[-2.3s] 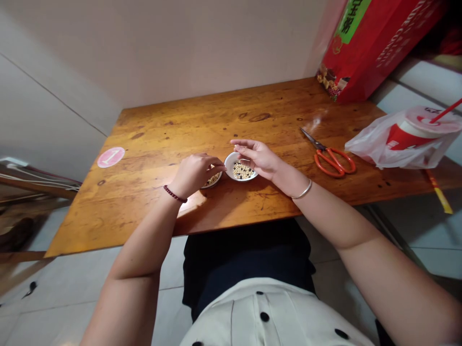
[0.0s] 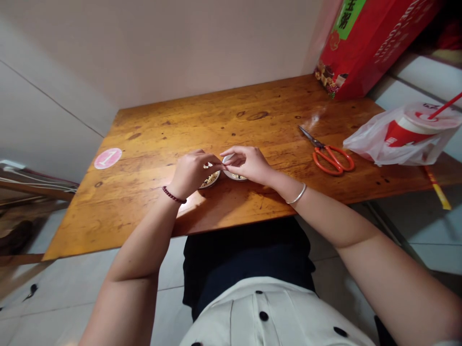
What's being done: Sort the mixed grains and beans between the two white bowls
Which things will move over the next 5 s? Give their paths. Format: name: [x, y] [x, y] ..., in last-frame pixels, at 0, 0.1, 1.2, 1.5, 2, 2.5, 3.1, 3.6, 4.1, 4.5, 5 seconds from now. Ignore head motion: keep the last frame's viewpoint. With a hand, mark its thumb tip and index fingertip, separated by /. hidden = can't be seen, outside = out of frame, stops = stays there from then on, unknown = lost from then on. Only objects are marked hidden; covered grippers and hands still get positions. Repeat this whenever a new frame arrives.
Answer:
left hand: [226, 165]/[220, 165] [225, 165]/[219, 166] [224, 162]/[220, 162] [221, 162]/[220, 160] [220, 161]/[218, 151] [220, 162]/[220, 158] [220, 164]/[220, 154] [219, 165]/[220, 153] [219, 165]/[221, 154] stops
right hand: [224, 169]/[220, 157] [224, 170]/[219, 158] [225, 153]/[227, 151] [227, 155]/[225, 153] [226, 157]/[224, 155] [227, 157]/[224, 155] [228, 162]/[226, 154] stops

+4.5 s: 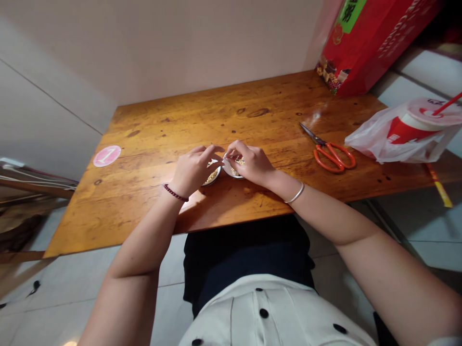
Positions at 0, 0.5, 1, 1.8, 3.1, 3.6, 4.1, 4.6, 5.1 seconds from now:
left hand: [219, 163]/[222, 152] [220, 163]/[222, 153] [220, 162]/[221, 154] [224, 162]/[222, 153] [221, 156]/[215, 148] [223, 157]/[220, 157] [224, 159]/[222, 158] [223, 155]/[220, 156] [205, 162]/[206, 161]
right hand: [228, 160]/[225, 155] [228, 160]/[226, 156] [229, 162]/[223, 155] [226, 161]/[224, 157] [226, 156]/[223, 150] [225, 159]/[227, 146] [226, 160]/[226, 149] [224, 159]/[222, 156] [225, 153]/[224, 151]

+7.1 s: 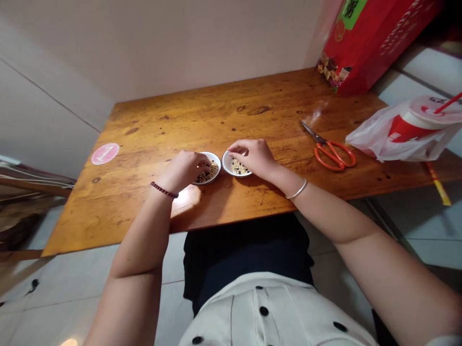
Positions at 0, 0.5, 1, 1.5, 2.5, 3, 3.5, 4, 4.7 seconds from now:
small dark bean: hidden [217, 161] [222, 150] stops
left hand: [204, 167]/[209, 168] [214, 162]/[219, 160] [226, 151]/[228, 148] [226, 150]/[228, 150] [226, 154]/[227, 151] [227, 157]/[229, 151] [226, 152]/[229, 149] [222, 155]/[224, 154] [221, 153]/[222, 152]

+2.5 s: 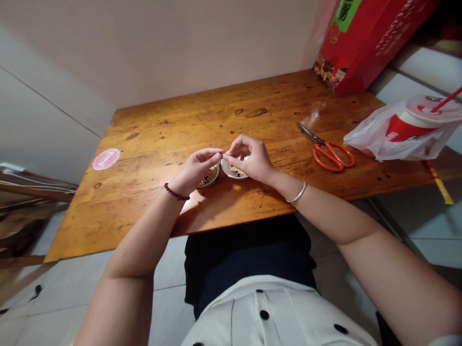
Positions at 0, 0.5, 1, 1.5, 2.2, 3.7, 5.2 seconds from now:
right hand: [222, 159]/[231, 154] [221, 161]/[225, 153] [220, 160]/[225, 150] [220, 162]/[224, 152] [222, 158]/[223, 158] stops

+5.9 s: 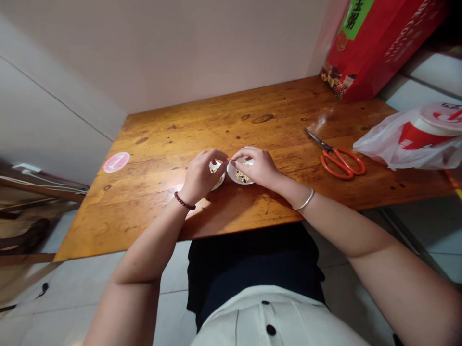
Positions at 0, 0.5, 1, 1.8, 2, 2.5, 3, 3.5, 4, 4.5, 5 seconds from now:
left hand: [225, 163]/[226, 160] [210, 176]/[211, 177] [207, 171]/[209, 173] [210, 174]/[211, 173] [211, 173]/[211, 176] [229, 169]/[224, 170] [230, 168]/[223, 169] [231, 168]/[223, 170] [231, 170]/[225, 172] [232, 171]/[226, 172] [225, 164]/[223, 162]
right hand: [233, 162]/[232, 162] [235, 161]/[234, 161] [235, 163]/[231, 163] [235, 163]/[231, 163] [234, 164]/[232, 165] [231, 169]/[231, 171] [231, 169]/[232, 171] [231, 170]/[232, 171] [231, 172]/[232, 175] [232, 174]/[232, 176] [227, 168]/[230, 165]

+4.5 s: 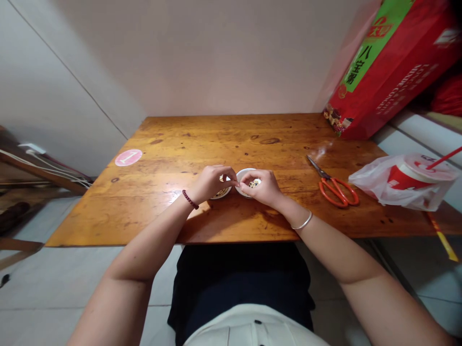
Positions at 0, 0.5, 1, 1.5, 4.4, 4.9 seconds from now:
left hand: [241, 182]/[235, 182] [235, 175]/[234, 173] [232, 173]/[231, 171] [235, 176]/[235, 175] [226, 171]/[229, 172] [220, 165]/[223, 166]
right hand: [240, 184]/[240, 186] [237, 179]/[239, 177] [240, 174]/[242, 173] [238, 177]/[236, 179] unknown

